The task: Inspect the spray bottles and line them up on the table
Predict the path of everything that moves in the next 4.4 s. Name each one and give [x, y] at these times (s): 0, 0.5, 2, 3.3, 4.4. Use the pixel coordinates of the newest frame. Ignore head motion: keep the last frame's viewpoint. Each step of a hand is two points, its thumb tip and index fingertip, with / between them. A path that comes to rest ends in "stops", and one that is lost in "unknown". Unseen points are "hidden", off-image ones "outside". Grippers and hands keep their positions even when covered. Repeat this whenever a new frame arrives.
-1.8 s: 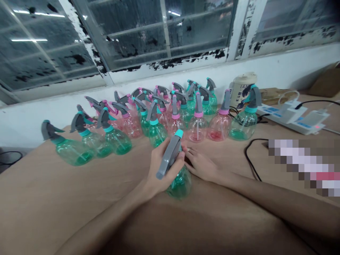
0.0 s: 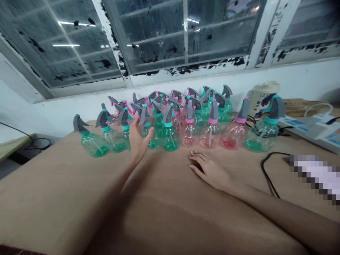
green spray bottle with grey head: [169, 132] [169, 131] [185, 167] stops
left hand: [153, 129]/[141, 118] [177, 133]/[165, 123] [189, 155]/[191, 144] [191, 160]/[190, 158] [192, 158]/[192, 147]

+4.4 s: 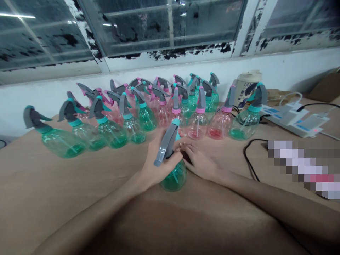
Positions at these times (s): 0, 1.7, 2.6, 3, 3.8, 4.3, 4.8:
green spray bottle with grey head: [172, 164] [170, 168] [173, 167] [174, 166] [153, 144] [155, 122] [155, 119]
left hand: [177, 152]/[178, 140] [184, 151]/[182, 148] unknown

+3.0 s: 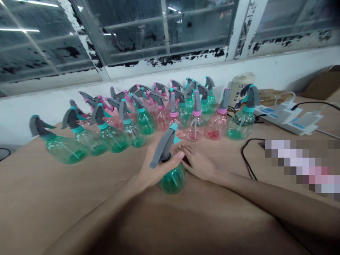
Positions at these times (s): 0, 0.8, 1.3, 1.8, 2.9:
green spray bottle with grey head: [171, 168] [151, 148] [154, 126] stops
pink spray bottle with grey head: [174, 119] [174, 119] [174, 119] [174, 119] [156, 158]
left hand: [182, 153]/[178, 137] [157, 142]/[151, 143] [157, 122]/[149, 116] [167, 129]/[162, 121] [162, 163]/[157, 148]
right hand: [179, 159]/[177, 152] [179, 160]/[178, 154] [178, 159]/[177, 154] [178, 160]/[177, 154] [176, 165]/[180, 150]

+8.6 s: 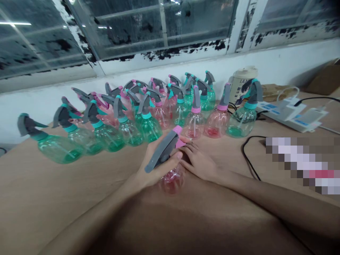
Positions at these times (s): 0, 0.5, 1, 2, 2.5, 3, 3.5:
pink spray bottle with grey head: [169, 169] [169, 169] [169, 167] [171, 125] [171, 119] stops
left hand: [183, 154]/[187, 138] [180, 153]/[180, 151] [185, 161]/[176, 125] [178, 130]/[164, 118] [181, 121]/[165, 109] [201, 122]/[194, 106] [202, 119]/[191, 103]
right hand: [178, 160]/[178, 150] [178, 161]/[179, 149] [179, 159]/[179, 149] [194, 164]/[193, 153] stops

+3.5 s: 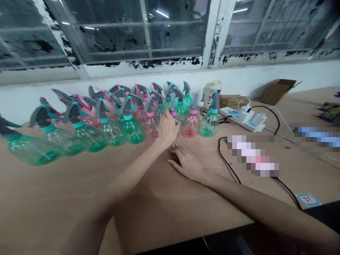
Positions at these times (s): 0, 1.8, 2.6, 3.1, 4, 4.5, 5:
pink spray bottle with grey head: [174, 120] [152, 170] [149, 171] [152, 170] [150, 171] [154, 166] [154, 166]
left hand: [178, 123]/[169, 108] [157, 160]/[160, 145] [159, 153]/[159, 152] [158, 156]/[159, 141] [160, 153]/[158, 151] [162, 154]/[163, 140] [162, 154]/[162, 141]
right hand: [170, 160]/[171, 152] [181, 151]/[181, 147] [174, 160]/[176, 150] [175, 159]/[175, 149] [177, 157]/[175, 150] [177, 157]/[177, 149] [176, 160]/[177, 149]

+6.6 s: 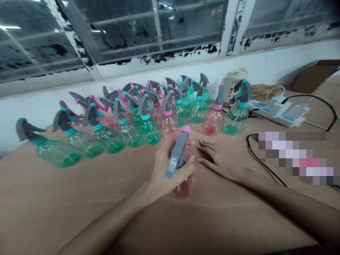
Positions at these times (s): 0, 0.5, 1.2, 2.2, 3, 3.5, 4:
pink spray bottle with grey head: [182, 171] [180, 169] [175, 164] [174, 166] [183, 157] [191, 122] [190, 117]
left hand: [191, 158]/[190, 145] [186, 156]/[188, 140] [181, 153]/[182, 141] [185, 150]/[181, 139] [177, 161]/[166, 134] [179, 175]/[176, 156] [180, 176]/[178, 158]
right hand: [199, 160]/[197, 148] [199, 161]/[196, 148] [199, 160]/[197, 148] [196, 165]/[191, 153] unknown

